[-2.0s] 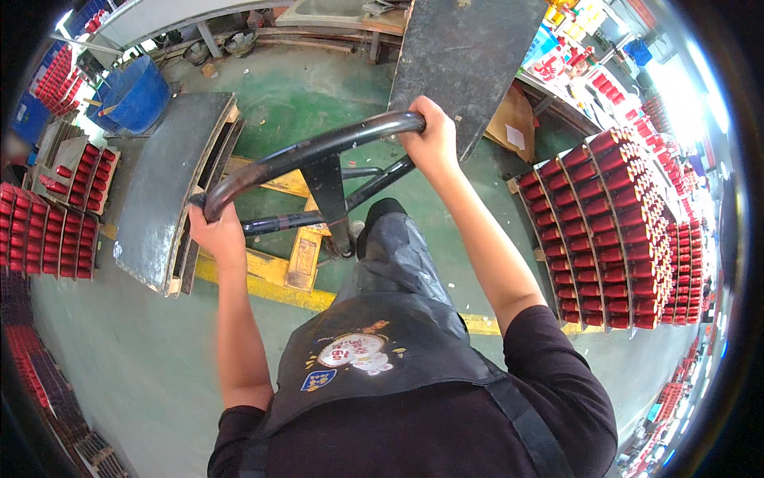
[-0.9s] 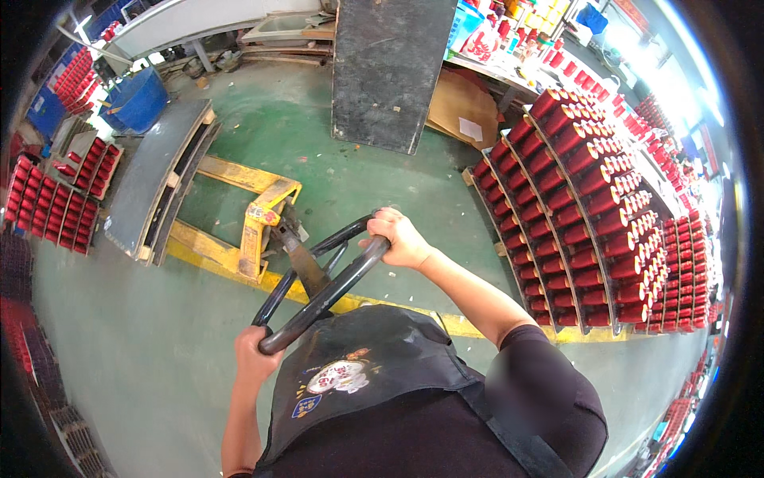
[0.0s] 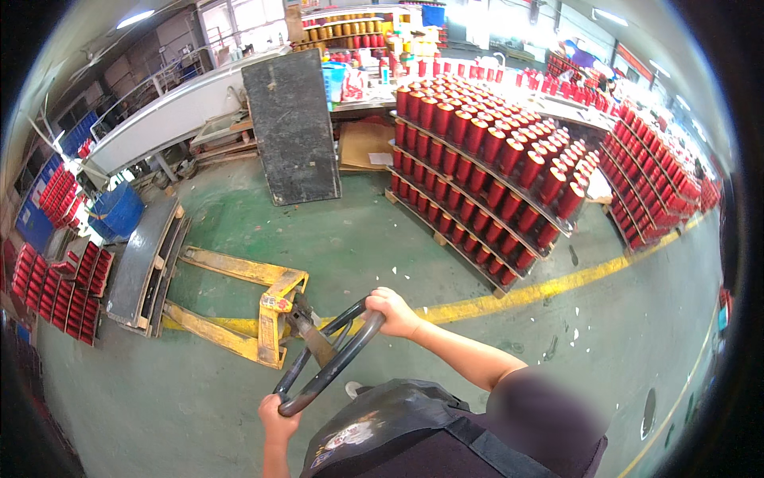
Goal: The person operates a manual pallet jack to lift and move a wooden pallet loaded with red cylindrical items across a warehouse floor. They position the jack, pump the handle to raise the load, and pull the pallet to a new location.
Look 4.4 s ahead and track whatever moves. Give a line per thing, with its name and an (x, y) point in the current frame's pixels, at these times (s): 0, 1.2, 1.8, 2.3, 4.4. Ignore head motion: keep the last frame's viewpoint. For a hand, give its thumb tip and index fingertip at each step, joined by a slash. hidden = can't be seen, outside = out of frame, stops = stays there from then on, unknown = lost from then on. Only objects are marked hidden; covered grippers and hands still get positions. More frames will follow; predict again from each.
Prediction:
yellow pallet jack: (282, 305) outside outside hidden hidden
left hand: (298, 404)/(284, 407) outside unknown
right hand: (365, 319)/(374, 313) outside unknown

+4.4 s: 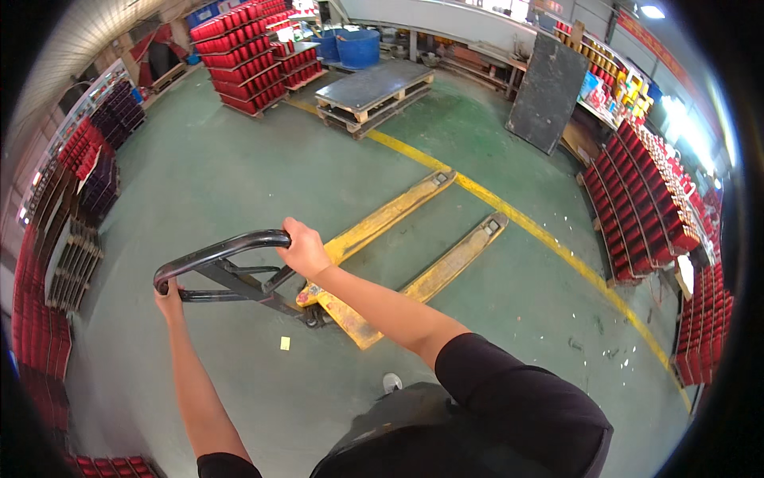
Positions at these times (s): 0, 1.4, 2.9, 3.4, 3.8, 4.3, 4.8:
yellow pallet jack: (320, 299) (351, 47) (456, 32) (479, 33) (512, 44) (536, 56) (559, 84)
left hand: (170, 275)/(168, 277) (323, 7)/(321, 11) (466, 20)/(467, 20) (501, 29)/(501, 29) (542, 48)/(541, 49) (578, 70)/(577, 71) (601, 89)/(600, 91)
right hand: (282, 243)/(288, 234) (372, 4)/(376, 2) (466, 15)/(469, 15) (485, 21)/(487, 21) (507, 28)/(509, 28) (541, 49)/(540, 47) (586, 86)/(587, 83)

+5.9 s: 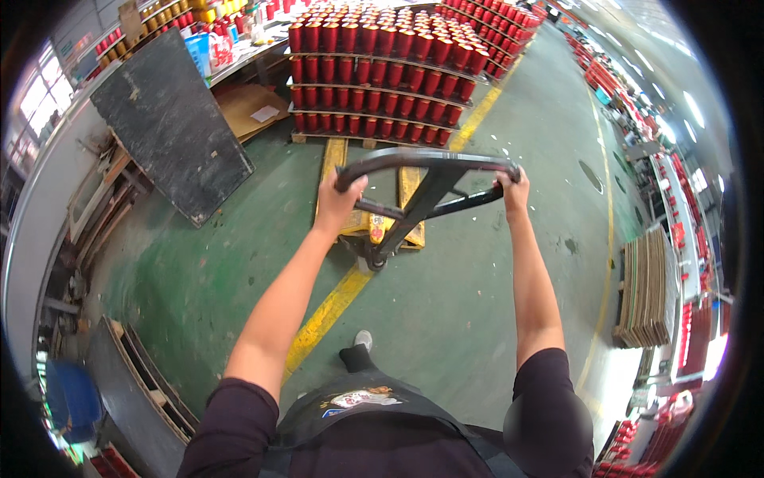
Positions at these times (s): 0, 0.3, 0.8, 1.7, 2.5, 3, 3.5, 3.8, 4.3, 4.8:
yellow pallet jack: (377, 227) (375, 245) (381, 259) (396, 249) (390, 244) (396, 250) (404, 282) (391, 236) (402, 263) (398, 259)
wooden pallet stacked with red cylinders: (382, 79) (382, 79) (382, 79) (382, 79) (382, 79) (397, 171) (411, 189) (397, 125) (417, 149) (407, 146)
left hand: (364, 184)/(357, 184) (333, 362)/(334, 343) (328, 396)/(325, 389) (330, 399)/(328, 398) (332, 414)/(328, 410) (331, 414)/(330, 413) (342, 342)/(336, 343) (335, 418)/(333, 415) (342, 357)/(339, 355) (344, 352)/(341, 347)
right hand: (500, 178)/(502, 172) (453, 377)/(460, 371) (380, 406)/(385, 402) (384, 407)/(386, 404) (384, 418)/(385, 415) (380, 423)/(385, 417) (398, 361)/(423, 352) (383, 426)/(386, 420) (417, 365)/(423, 366) (421, 360)/(426, 361)

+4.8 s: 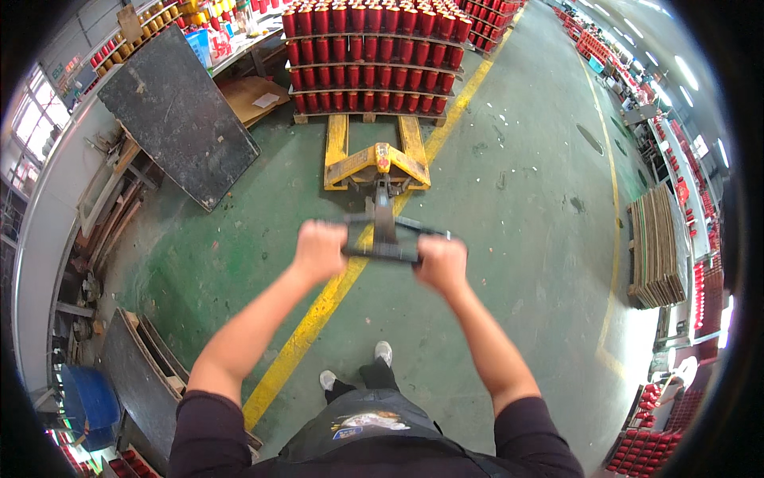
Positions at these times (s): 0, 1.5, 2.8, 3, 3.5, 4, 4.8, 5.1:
left hand: (340, 259)/(337, 254) (349, 220)/(346, 215) (338, 345)/(336, 336) (344, 260)/(339, 253) (341, 346)/(340, 338) (351, 242)/(349, 238) (362, 280)/(361, 276) (379, 360)/(375, 347)
right hand: (420, 264)/(425, 264) (424, 226)/(429, 227) (396, 347)/(398, 342) (415, 267)/(417, 260) (395, 348)/(397, 345) (422, 249)/(427, 244) (436, 279)/(441, 277) (431, 348)/(432, 346)

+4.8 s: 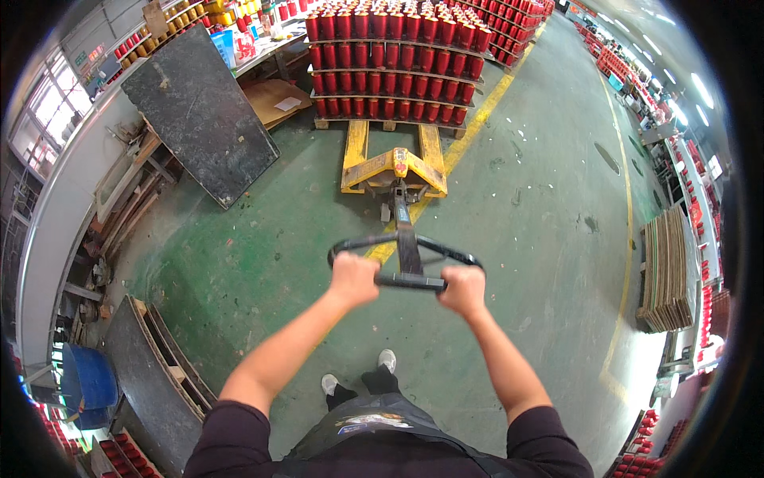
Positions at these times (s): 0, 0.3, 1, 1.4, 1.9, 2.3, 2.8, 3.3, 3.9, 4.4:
yellow pallet jack: (400, 164) (402, 164) (409, 168) (398, 173) (390, 191) (387, 222) (384, 270) (382, 324) (358, 375) (342, 431)
wooden pallet stacked with red cylinders: (395, 66) (399, 68) (409, 74) (393, 71) (382, 81) (378, 105) (379, 138) (392, 178) (346, 261) (318, 360)
left hand: (370, 285)/(369, 281) (382, 367)/(379, 354) (358, 347)/(355, 341) (358, 356)/(354, 348) (357, 380)/(352, 373) (356, 410)/(349, 401) (344, 437)/(338, 429) (324, 457)/(324, 452) outside/(324, 476) outside
right hand: (444, 289)/(449, 287) (435, 359)/(436, 357) (416, 350)/(417, 348) (414, 357)/(417, 356) (417, 382)/(418, 380) (413, 411)/(415, 410) (405, 441)/(408, 438) (392, 465)/(397, 460) outside outside

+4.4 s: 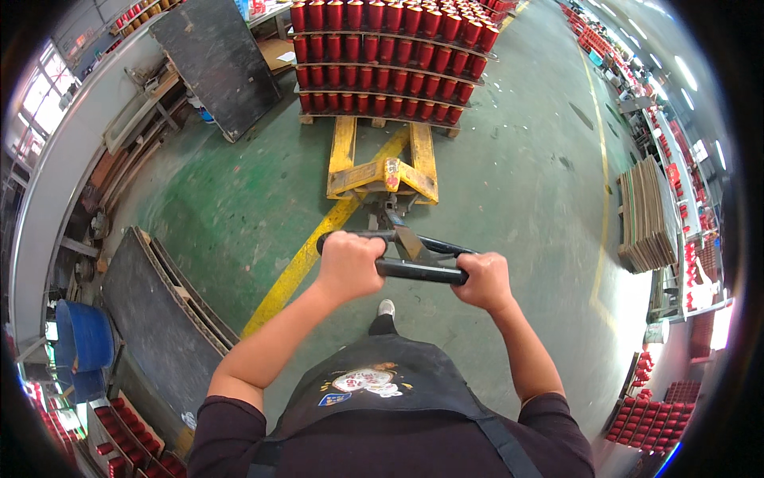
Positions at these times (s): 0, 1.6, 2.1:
yellow pallet jack: (390, 174) (405, 160) (406, 170)
wooden pallet stacked with red cylinders: (388, 62) (405, 30) (410, 42)
left hand: (377, 265)/(369, 261) (406, 73)/(383, 54) (406, 70)/(380, 53)
right hand: (458, 276)/(466, 274) (462, 83)/(466, 72) (459, 82)/(467, 73)

